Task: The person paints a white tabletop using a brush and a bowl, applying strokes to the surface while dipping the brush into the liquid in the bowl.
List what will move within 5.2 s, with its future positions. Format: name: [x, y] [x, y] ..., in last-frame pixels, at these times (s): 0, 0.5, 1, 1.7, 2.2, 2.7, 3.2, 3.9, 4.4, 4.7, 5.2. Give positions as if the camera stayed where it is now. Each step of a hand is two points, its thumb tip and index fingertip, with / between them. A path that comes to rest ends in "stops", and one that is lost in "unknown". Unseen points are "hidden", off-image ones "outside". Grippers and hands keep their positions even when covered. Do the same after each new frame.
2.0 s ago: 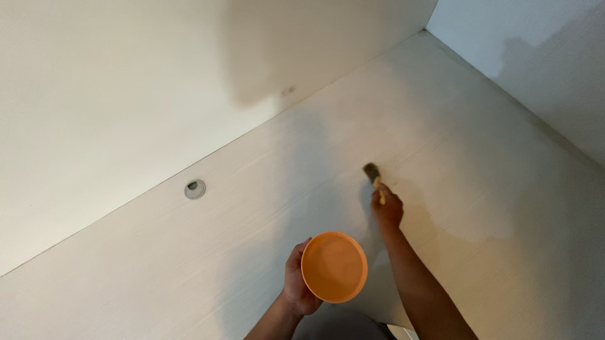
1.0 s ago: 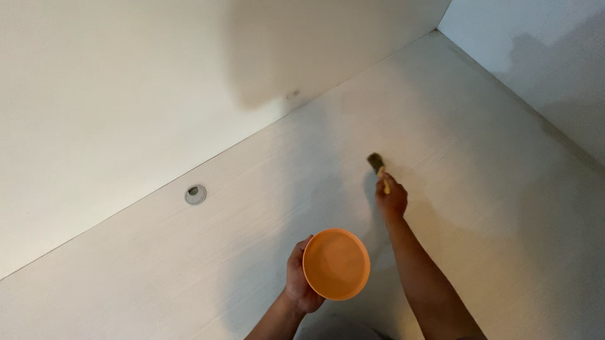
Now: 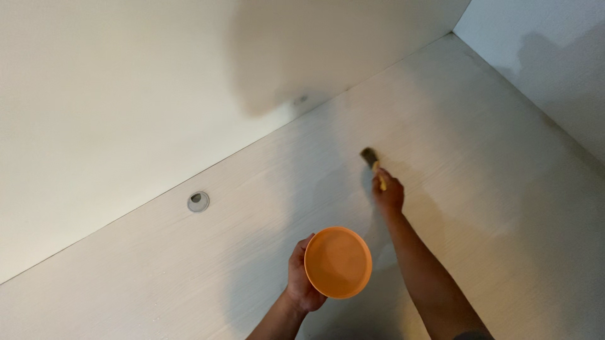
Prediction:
orange plastic bowl: [338, 263] [341, 259] [336, 258] [330, 259] [331, 252] [325, 249] [321, 250] [320, 253] [321, 251] [323, 253] [324, 257]
paintbrush with wooden handle: [375, 167] [317, 183] [375, 155] [320, 156] [341, 154] [327, 156] [317, 157] [347, 138] [338, 159] [376, 156] [316, 192]
left hand: [311, 236]/[343, 236] [316, 234]/[345, 232] [310, 234]/[340, 232] [302, 233]/[333, 232] [305, 227]/[334, 225] [298, 227]/[328, 225] [296, 229]/[322, 223] [290, 231]/[323, 229] [294, 229]/[324, 224] [295, 232]/[325, 229] [296, 238]/[323, 232]
right hand: [375, 177]/[379, 169] [324, 191]/[325, 183] [373, 165]/[378, 158] [325, 163]/[326, 156] [340, 164]/[343, 155] [332, 166]/[333, 157] [322, 169]/[322, 159] [346, 150]/[348, 140] [344, 169]/[344, 161] [374, 169]/[377, 159] [324, 204]/[322, 194]

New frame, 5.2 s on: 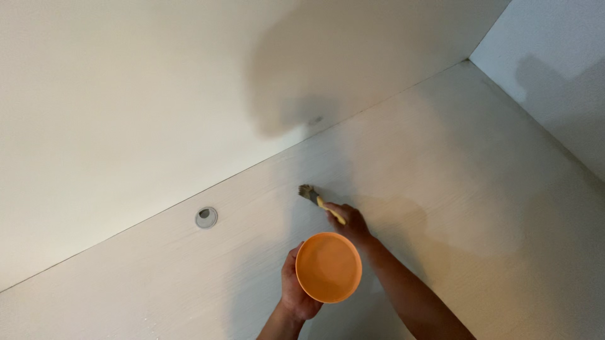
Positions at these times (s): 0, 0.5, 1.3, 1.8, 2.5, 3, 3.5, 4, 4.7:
orange plastic bowl: [329, 267] [319, 276] [332, 286] [338, 292] [337, 296] [341, 298] [339, 298] [344, 299] [352, 304]
paintbrush with wooden handle: [320, 202] [388, 184] [380, 190] [340, 194] [386, 196] [338, 201] [388, 199] [332, 208] [367, 204]
left hand: [302, 247]/[328, 242] [293, 256]/[319, 250] [305, 262]/[334, 259] [310, 268]/[341, 266] [310, 269]/[342, 269] [314, 272]/[345, 272] [312, 272]/[344, 272] [317, 274]/[346, 272] [324, 277]/[355, 276]
right hand: [328, 214]/[326, 204] [385, 194]/[391, 188] [382, 202]/[385, 192] [340, 203]/[342, 195] [380, 205]/[385, 197] [343, 213]/[343, 203] [386, 208]/[390, 200] [336, 218]/[336, 209] [363, 218]/[367, 207]

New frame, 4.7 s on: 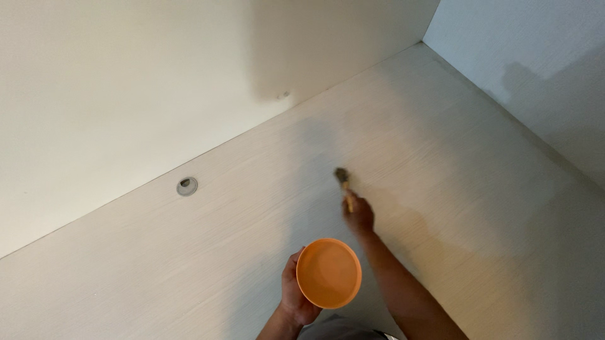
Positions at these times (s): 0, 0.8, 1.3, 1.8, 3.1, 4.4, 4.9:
orange plastic bowl: [329, 273] [320, 284] [322, 290] [323, 295] [327, 297] [337, 304] [337, 308]
paintbrush with wooden handle: [346, 187] [385, 189] [320, 203] [392, 197] [342, 210] [341, 215] [388, 214]
left hand: [301, 251]/[331, 248] [293, 260]/[324, 259] [300, 265]/[331, 264] [298, 269]/[327, 269] [303, 271]/[333, 271] [313, 276]/[343, 276] [312, 280]/[342, 279]
right hand: [344, 200]/[347, 189] [384, 199]/[388, 193] [326, 214]/[326, 205] [389, 205]/[394, 199] [344, 221]/[346, 211] [343, 225]/[344, 216] [385, 223]/[391, 215]

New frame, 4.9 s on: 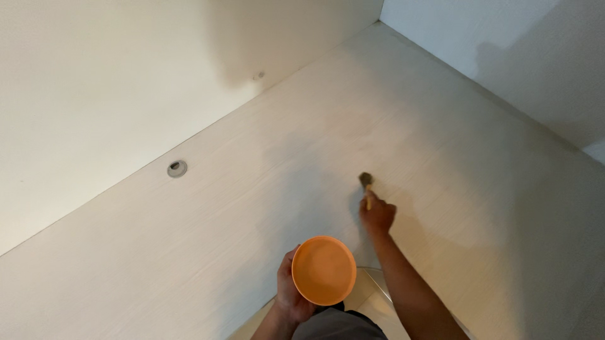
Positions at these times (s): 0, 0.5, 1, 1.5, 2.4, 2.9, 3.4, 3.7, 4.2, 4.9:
orange plastic bowl: [323, 271] [338, 270] [346, 269] [346, 278] [343, 288] [342, 295] [342, 300] [340, 303] [343, 308] [346, 310]
paintbrush with wooden handle: [368, 190] [327, 197] [371, 188] [337, 201] [328, 212] [387, 197] [332, 213] [379, 206] [344, 214] [393, 214]
left hand: [298, 249]/[327, 245] [311, 249]/[339, 246] [322, 248]/[351, 245] [319, 253]/[351, 253] [316, 267]/[344, 262] [313, 272]/[343, 269] [313, 278]/[343, 274] [312, 281]/[339, 276] [315, 285]/[345, 281] [317, 287]/[346, 284]
right hand: [366, 198]/[371, 191] [332, 205]/[331, 197] [369, 198]/[372, 189] [341, 210]/[341, 202] [333, 222]/[333, 213] [385, 206]/[388, 198] [336, 222]/[337, 214] [382, 215]/[382, 207] [344, 226]/[345, 215] [390, 224]/[394, 216]

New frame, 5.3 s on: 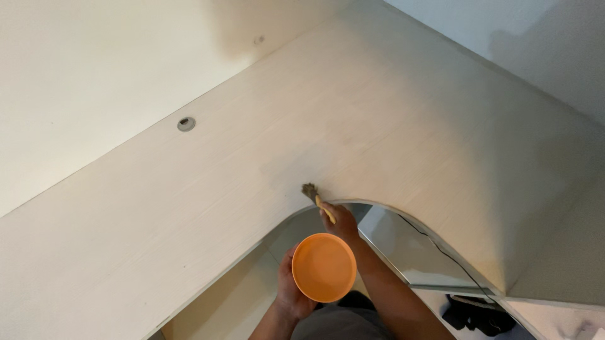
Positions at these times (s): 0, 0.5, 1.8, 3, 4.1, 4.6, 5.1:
orange plastic bowl: [324, 268] [326, 262] [340, 209] [333, 219] [318, 252] [349, 271] [340, 271]
paintbrush with wooden handle: [319, 201] [367, 200] [404, 208] [435, 203] [375, 181] [376, 196] [373, 197]
left hand: [299, 247]/[327, 244] [302, 243]/[326, 240] [310, 192]/[337, 186] [304, 203]/[330, 196] [292, 235]/[313, 229] [324, 247]/[351, 244] [319, 246]/[347, 247]
right hand: [323, 211]/[324, 202] [371, 208]/[372, 200] [417, 221]/[416, 212] [462, 215]/[458, 208] [381, 185]/[381, 183] [381, 204]/[383, 200] [370, 208]/[373, 202]

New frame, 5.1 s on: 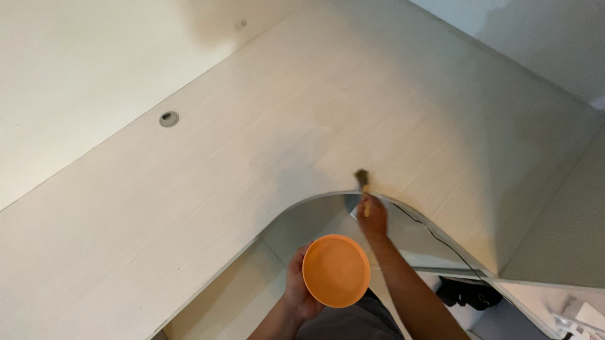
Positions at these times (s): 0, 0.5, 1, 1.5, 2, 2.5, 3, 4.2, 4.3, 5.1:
orange plastic bowl: [337, 271] [332, 261] [336, 252] [338, 244] [341, 240] [349, 230] [342, 222] [321, 222] [321, 222] [319, 216]
paintbrush with wooden handle: [365, 190] [355, 186] [375, 174] [336, 179] [378, 165] [327, 174] [383, 151] [367, 157] [344, 160] [391, 152]
left hand: [314, 245]/[343, 246] [307, 237]/[337, 235] [310, 228]/[339, 226] [311, 223]/[339, 220] [316, 218]/[344, 216] [323, 209]/[351, 206] [317, 201]/[347, 199] [298, 197]/[329, 199] [299, 200]/[326, 200] [298, 193]/[327, 193]
right hand: [362, 202]/[365, 195] [359, 194]/[358, 189] [374, 184]/[376, 179] [339, 189]/[339, 184] [375, 175]/[377, 170] [328, 185]/[327, 181] [381, 159]/[385, 156] [363, 167]/[366, 164] [340, 172]/[343, 165] [388, 159]/[391, 156]

